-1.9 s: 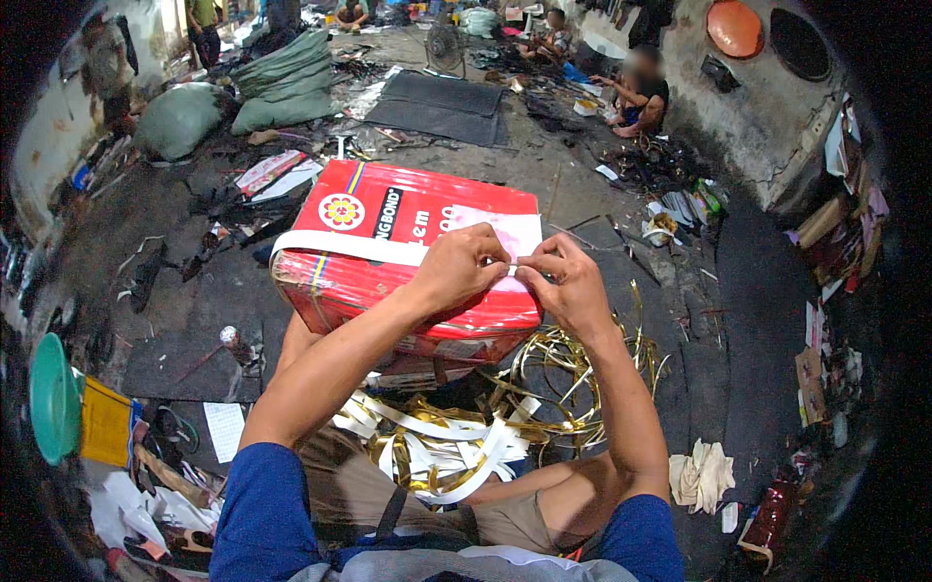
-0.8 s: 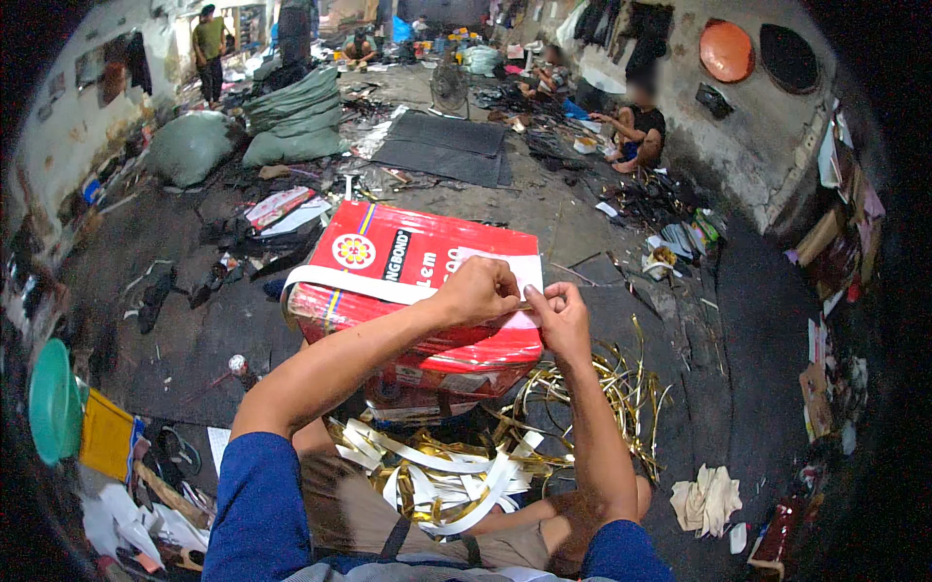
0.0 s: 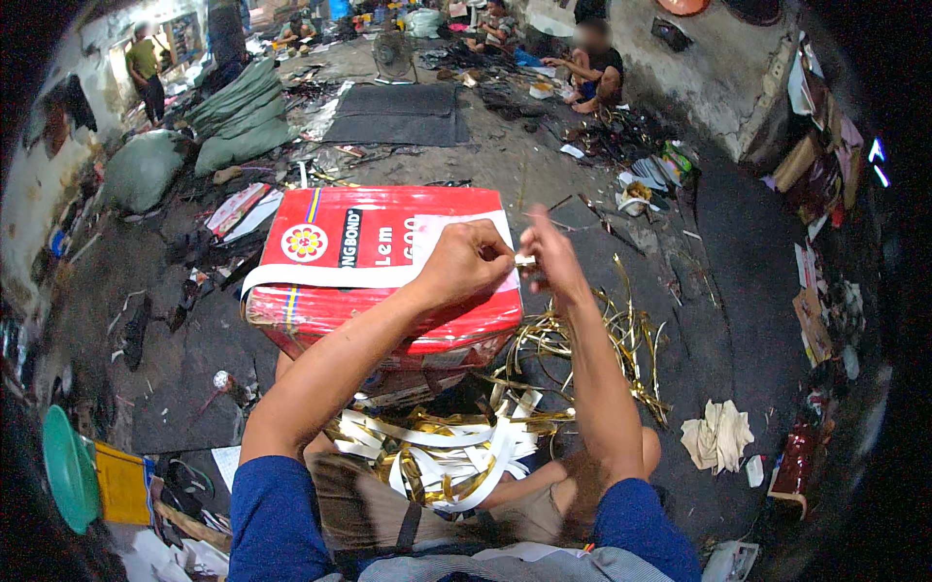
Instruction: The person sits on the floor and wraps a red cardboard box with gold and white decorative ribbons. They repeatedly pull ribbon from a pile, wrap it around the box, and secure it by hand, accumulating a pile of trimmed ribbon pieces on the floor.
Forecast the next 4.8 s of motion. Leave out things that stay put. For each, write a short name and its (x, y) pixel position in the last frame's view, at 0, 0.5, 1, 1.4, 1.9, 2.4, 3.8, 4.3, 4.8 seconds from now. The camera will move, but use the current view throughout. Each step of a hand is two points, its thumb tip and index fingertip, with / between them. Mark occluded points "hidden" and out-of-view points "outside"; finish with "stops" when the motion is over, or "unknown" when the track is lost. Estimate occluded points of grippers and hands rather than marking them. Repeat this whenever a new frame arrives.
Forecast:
white and gold ribbon strip: (361, 276) (353, 285) (499, 269) (490, 300) (488, 319) (499, 328) hidden hidden hidden
white and gold ribbon strip: hidden hidden hidden hidden hidden hidden (420, 400) (343, 269) (343, 269)
left hand: (508, 258)/(502, 257) (495, 259)/(488, 261) (501, 263)/(497, 263) (493, 265)/(492, 265) (485, 274)/(501, 262) (478, 280)/(499, 263) (302, 402)/(294, 403) (465, 264)/(462, 226) (478, 275)/(473, 269)
right hand: (530, 214)/(521, 244) (511, 239)/(503, 248) (499, 331)/(493, 338) (496, 362)/(498, 363) (504, 369)/(509, 366) (511, 376)/(518, 371) (504, 406)/(502, 396) (471, 267)/(478, 243) (499, 277)/(500, 264)

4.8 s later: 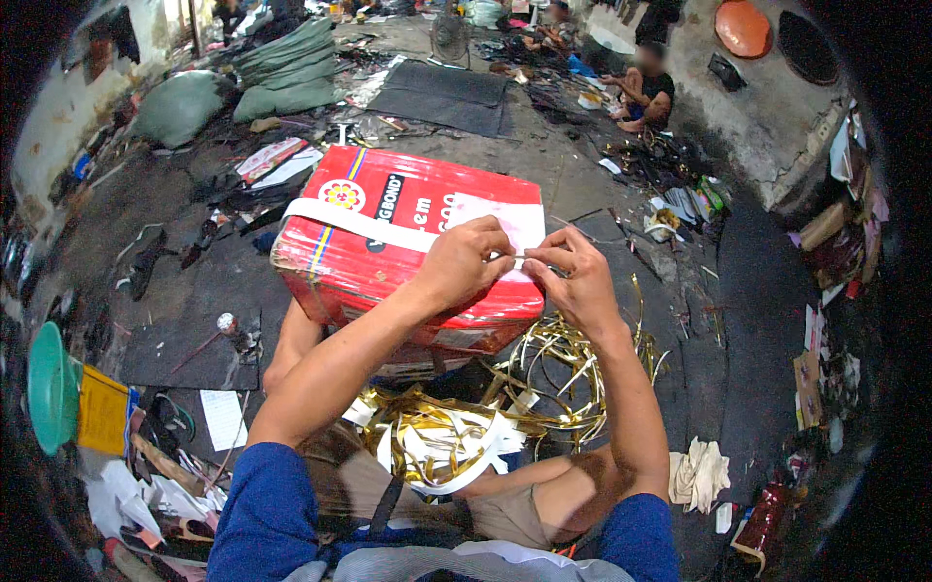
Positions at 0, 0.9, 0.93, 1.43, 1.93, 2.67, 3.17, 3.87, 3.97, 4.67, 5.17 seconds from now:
white and gold ribbon strip: (379, 230) (388, 228) (380, 227) (383, 232) (400, 231) (396, 250) (502, 290) (502, 309) (505, 316) (500, 343) (606, 361)
left hand: (510, 263)/(506, 256) (517, 255)/(513, 251) (518, 254)/(514, 250) (532, 254)/(528, 252) (536, 252)/(531, 250) (527, 254)/(519, 255) (523, 254)/(523, 251) (510, 262)/(533, 255) (509, 263)/(533, 256) (515, 275)/(542, 255) (499, 443)/(475, 429)
right hand: (531, 269)/(534, 256) (541, 255)/(548, 251) (542, 252)/(550, 251) (551, 253)/(556, 266) (564, 205)/(555, 232) (529, 275)/(519, 283) (501, 343)/(494, 349) (501, 361)/(500, 362) (503, 363)/(505, 365) (518, 370)/(518, 372) (632, 338)/(617, 343)

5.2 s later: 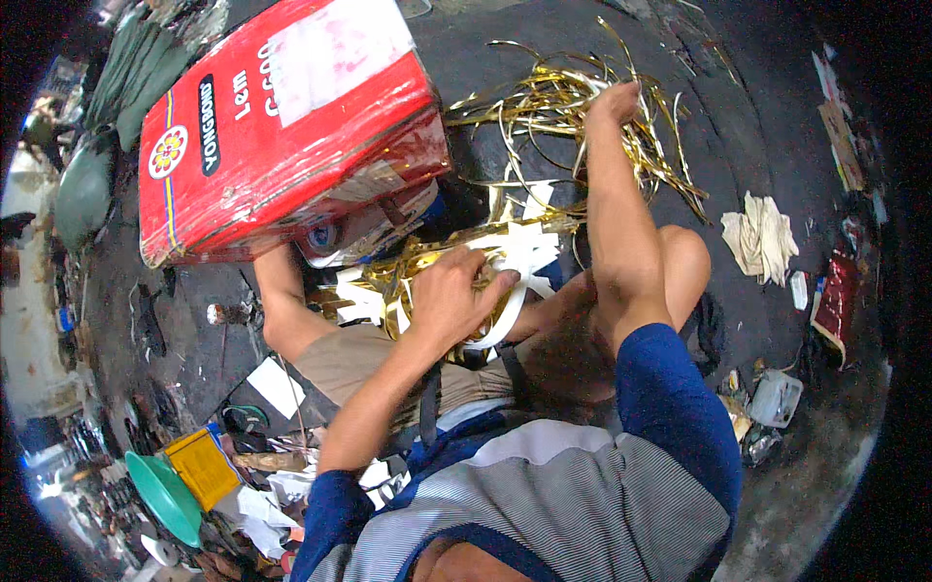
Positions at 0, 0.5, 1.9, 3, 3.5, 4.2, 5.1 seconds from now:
white and gold ribbon strip: hidden (498, 308) (474, 335) (442, 245) (229, 150) (226, 145) (232, 143)
left hand: (512, 277)/(480, 270) (486, 315)/(487, 310) (481, 331)/(475, 312) (402, 306)/(409, 300) (186, 126)/(151, 90) (373, 55)/(369, 47) (372, 42)/(369, 44)
right hand: (629, 85)/(615, 94) (496, 344)/(462, 295) (490, 357)/(499, 347) (530, 162)/(500, 80) (350, 55)/(360, 25) (391, 45)/(393, 29) (409, 30)/(407, 18)

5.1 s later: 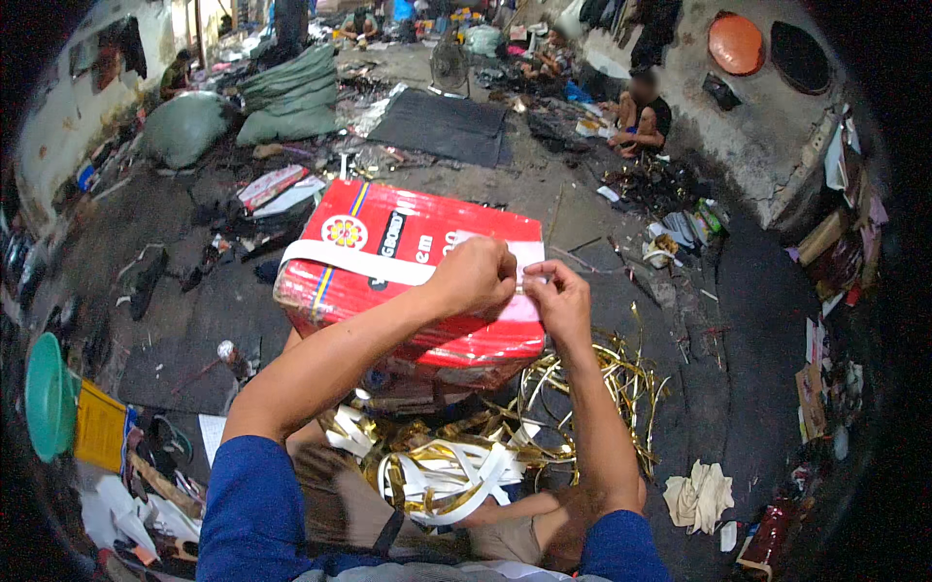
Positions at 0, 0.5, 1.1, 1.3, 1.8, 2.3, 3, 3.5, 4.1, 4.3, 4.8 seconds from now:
white and gold ribbon strip: (377, 266) (385, 280) (395, 279) (395, 284) (400, 284) (493, 299) hidden hidden (596, 374) hidden hidden
left hand: (508, 281)/(504, 279) (529, 293)/(523, 291) (535, 286)/(528, 285) (530, 286)/(525, 286) (530, 288)/(523, 288) (502, 285)/(500, 286) (549, 294)/(539, 291) (542, 304)/(538, 298) (526, 425)/(551, 410) (458, 450)/(471, 436) (472, 477)/(467, 468)
right hand: (529, 284)/(531, 275) (542, 283)/(543, 304) (542, 247)/(550, 265) (544, 260)/(539, 274) (521, 310)/(517, 317) (484, 374)/(483, 377) (522, 383)/(524, 389) (521, 384)/(523, 386) (661, 381)/(654, 377) (668, 338)/(664, 341) (493, 482)/(492, 468)

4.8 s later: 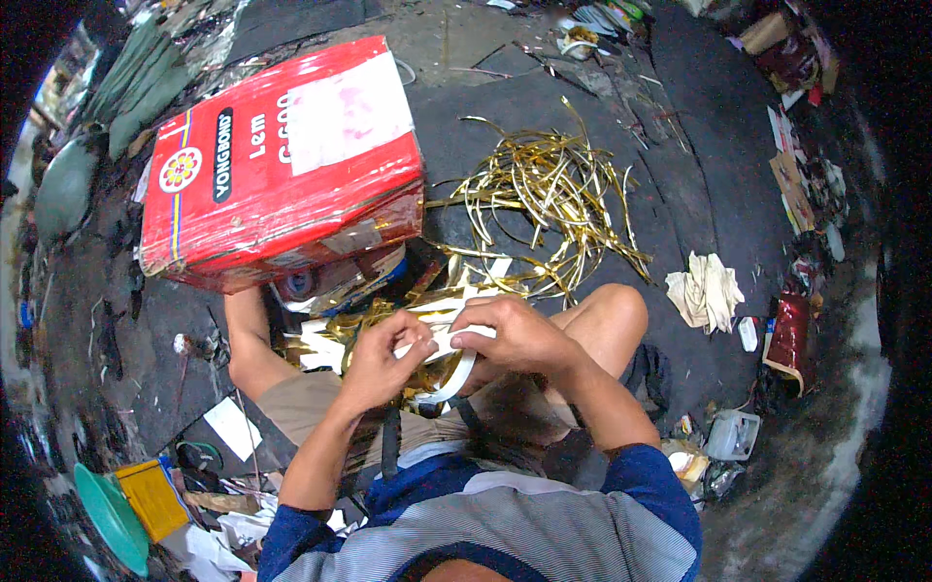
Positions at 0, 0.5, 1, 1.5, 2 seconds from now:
white and gold ribbon strip: (441, 342) (256, 201) (227, 185) stops
left hand: (434, 346)/(427, 338) (133, 279)/(132, 282) (370, 128)/(364, 113) (372, 136)/(368, 124) (370, 126)/(366, 125)
right hand: (456, 345)/(451, 327) (415, 135)/(406, 131) (384, 122)/(386, 107) (395, 129)/(393, 120) (394, 118)/(400, 109)

